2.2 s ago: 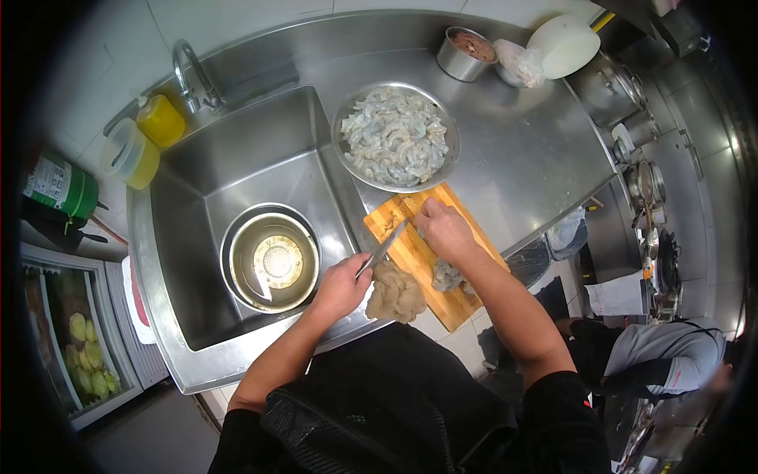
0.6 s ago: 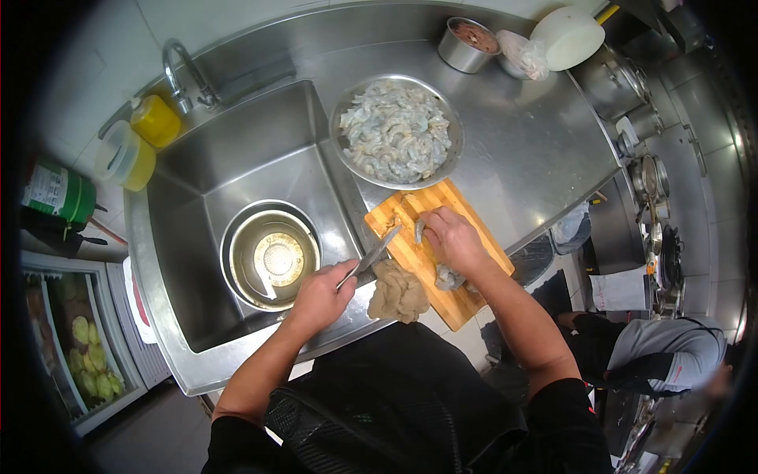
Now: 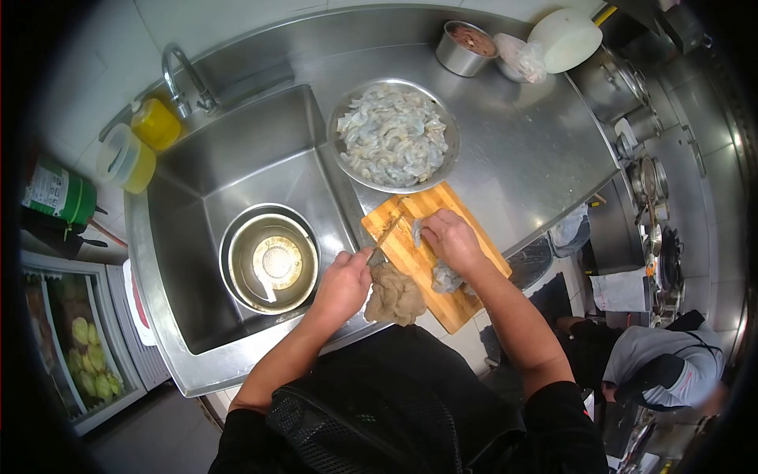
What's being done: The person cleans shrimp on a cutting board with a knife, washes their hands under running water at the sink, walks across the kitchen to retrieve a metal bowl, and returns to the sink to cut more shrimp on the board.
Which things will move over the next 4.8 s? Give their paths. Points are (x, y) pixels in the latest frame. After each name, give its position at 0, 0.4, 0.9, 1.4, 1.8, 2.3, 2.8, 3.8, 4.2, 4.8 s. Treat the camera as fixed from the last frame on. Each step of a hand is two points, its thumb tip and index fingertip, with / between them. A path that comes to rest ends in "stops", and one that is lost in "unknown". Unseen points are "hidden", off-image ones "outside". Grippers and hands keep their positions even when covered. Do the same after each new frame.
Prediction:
small steel knife: (380, 242) (385, 246) (384, 251) (384, 252) (385, 251) (384, 251) (383, 244) (400, 225) (390, 245) (383, 254)
raw peeled shrimp: (417, 231) (416, 231) (428, 233) (433, 232) hidden hidden hidden hidden hidden hidden
raw peeled shrimp: hidden hidden hidden hidden hidden (429, 225) (411, 216) (413, 230) stops
left hand: (365, 270)/(368, 248) (368, 276)/(370, 255) (369, 279)/(370, 258) (369, 281)/(369, 259) (369, 280)/(368, 259) (368, 279)/(367, 259) (372, 270)/(370, 252) (387, 242)/(391, 225) (375, 271)/(377, 251) (365, 285)/(368, 263)
right hand: (427, 233)/(428, 227) (431, 232)/(433, 230) (445, 235)/(442, 227) (442, 229)/(440, 222) (447, 239)/(455, 233) (434, 227)/(427, 219) (421, 226)/(412, 218) (421, 238)/(417, 221) (415, 238)/(418, 221) (420, 231)/(419, 223)

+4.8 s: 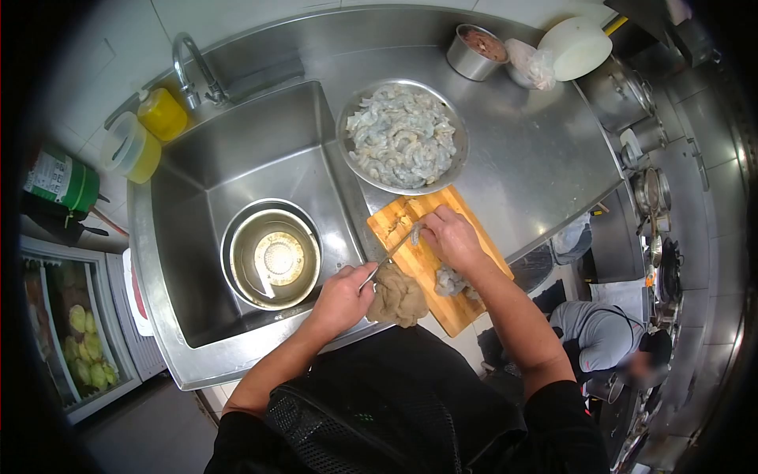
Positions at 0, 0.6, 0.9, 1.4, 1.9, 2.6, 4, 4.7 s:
small steel knife: (388, 255) (396, 242) (389, 235) (389, 237) (394, 247) (400, 256) (411, 224) (403, 244)
raw peeled shrimp: (417, 233) (415, 230) (415, 226) (419, 232) (435, 234) hidden hidden hidden
raw peeled shrimp: hidden hidden hidden hidden hidden (447, 267) (424, 235) (421, 233)
left hand: (369, 285)/(373, 263) (376, 274)/(381, 251) (374, 267)/(375, 245) (372, 270)/(373, 248) (377, 278)/(378, 256) (382, 281)/(385, 261) (399, 241)/(401, 228) (388, 265)/(391, 248)
right hand: (425, 233)/(425, 225) (425, 231)/(427, 223) (425, 232)/(428, 224) (429, 236)/(432, 233) (445, 242)/(446, 231) (460, 276)/(457, 267) (431, 241)/(427, 227) (426, 241)/(428, 229)

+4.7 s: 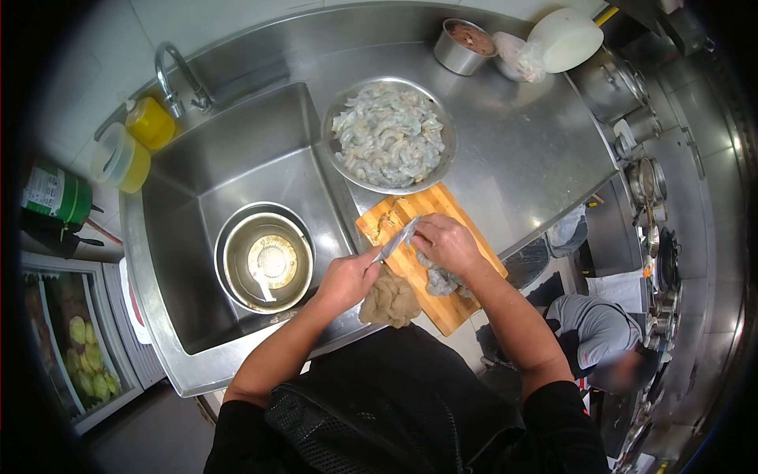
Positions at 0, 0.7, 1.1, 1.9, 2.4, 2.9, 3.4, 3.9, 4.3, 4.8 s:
small steel knife: (392, 244) (383, 256) (370, 242) (374, 251) (379, 247) (380, 255) (379, 246) (395, 226) (398, 225) (387, 249)
raw peeled shrimp: (411, 232) (410, 235) (410, 232) (414, 232) (435, 232) hidden hidden hidden hidden hidden
raw peeled shrimp: hidden hidden hidden hidden hidden (420, 252) (414, 243) (407, 234) stops
left hand: (378, 266)/(380, 249) (364, 288)/(367, 267) (356, 278)/(357, 257) (357, 284)/(357, 264) (363, 275)/(364, 255) (364, 284)/(365, 264) (365, 270)/(366, 253) (381, 245)/(384, 229) (383, 243)/(386, 228) (367, 278)/(369, 261)
right hand: (416, 240)/(418, 228) (420, 235)/(418, 228) (420, 234)/(421, 228) (429, 237)/(430, 235) (440, 231)/(441, 224) (422, 267)/(423, 253) (417, 237)/(409, 231) (417, 241)/(411, 230) (415, 241)/(411, 230) (411, 243)/(412, 230)

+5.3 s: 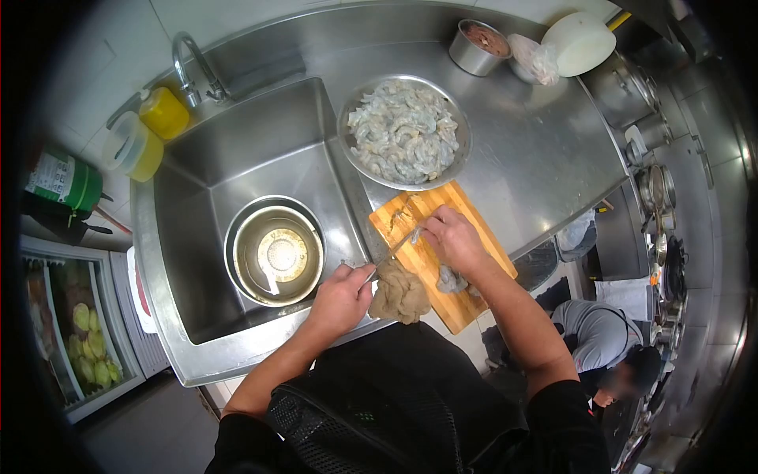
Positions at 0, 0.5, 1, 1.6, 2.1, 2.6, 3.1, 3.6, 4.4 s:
small steel knife: (392, 251) (391, 245) (394, 240) (389, 246) (391, 248) (404, 231) (414, 225) (404, 242) (389, 257)
left hand: (367, 286)/(371, 266) (370, 278)/(373, 256) (376, 272)/(377, 252) (373, 275)/(373, 255) (376, 274)/(376, 257) (390, 253)/(392, 235) (400, 241)/(405, 227) (389, 261)/(394, 244) (368, 289)/(373, 268)
right hand: (428, 233)/(425, 227) (426, 233)/(426, 227) (429, 233)/(430, 225) (461, 204)/(461, 191) (440, 241)/(434, 233) (434, 238)/(427, 231) stops

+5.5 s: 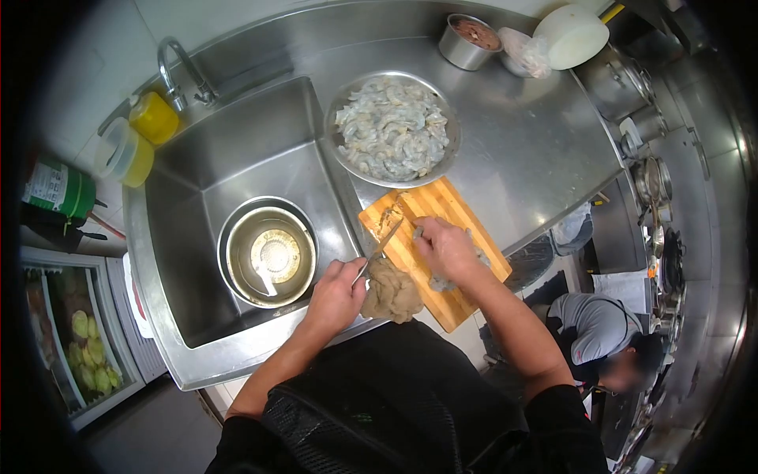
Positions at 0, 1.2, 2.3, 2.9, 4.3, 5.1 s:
small steel knife: (379, 248) (391, 261) (384, 241) (381, 249) (379, 241) (384, 227)
raw peeled shrimp: hidden hidden hidden (434, 262) (420, 226) (405, 234)
left hand: (360, 282)/(361, 260) (372, 292)/(374, 272) (366, 267)/(371, 248) (363, 278)/(363, 257) (371, 264)/(369, 248) (370, 251)/(372, 233)
right hand: (422, 240)/(420, 227) (428, 238)/(428, 236) (434, 239)/(436, 236) (437, 269)/(441, 259) (423, 231)/(424, 219) (412, 236)/(405, 224)

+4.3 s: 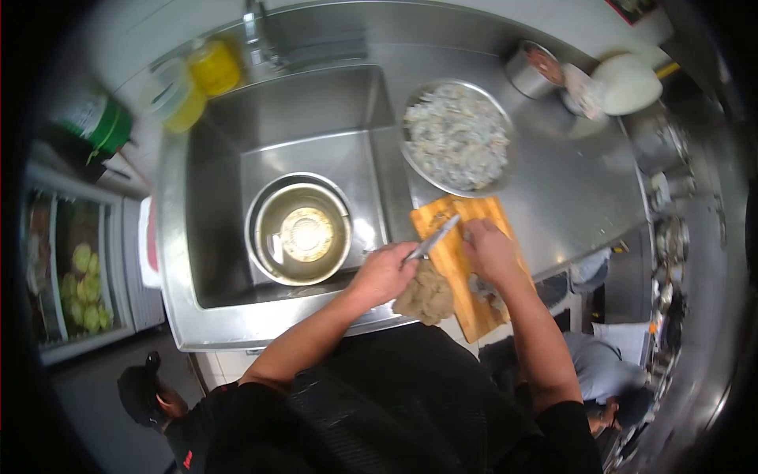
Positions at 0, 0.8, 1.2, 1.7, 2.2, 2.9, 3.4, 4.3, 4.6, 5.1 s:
small steel knife: (429, 242) (436, 229) (447, 224) (445, 229) (419, 257) (422, 251) (423, 237) (434, 253) (432, 252) (414, 246)
raw peeled shrimp: (467, 236) (453, 240) (451, 240) (451, 240) (453, 237) (450, 241) (451, 241) (458, 245) (458, 245) (464, 256)
left hand: (417, 262)/(417, 246) (418, 250)/(423, 232) (431, 241)/(437, 223) (427, 247)/(435, 229) (394, 282)/(402, 262) (390, 285)/(399, 263) (400, 270)/(407, 249) (403, 285)/(414, 264) (402, 279)/(413, 261) (391, 270)/(401, 252)
right hand: (469, 241)/(472, 230) (459, 244)/(455, 231) (459, 249)/(459, 232) (458, 249)/(460, 233) (453, 247)/(460, 232) (463, 240)/(464, 234) (467, 244)/(468, 241) (475, 256)/(478, 253) (475, 257)/(477, 253) (479, 263)/(482, 260)

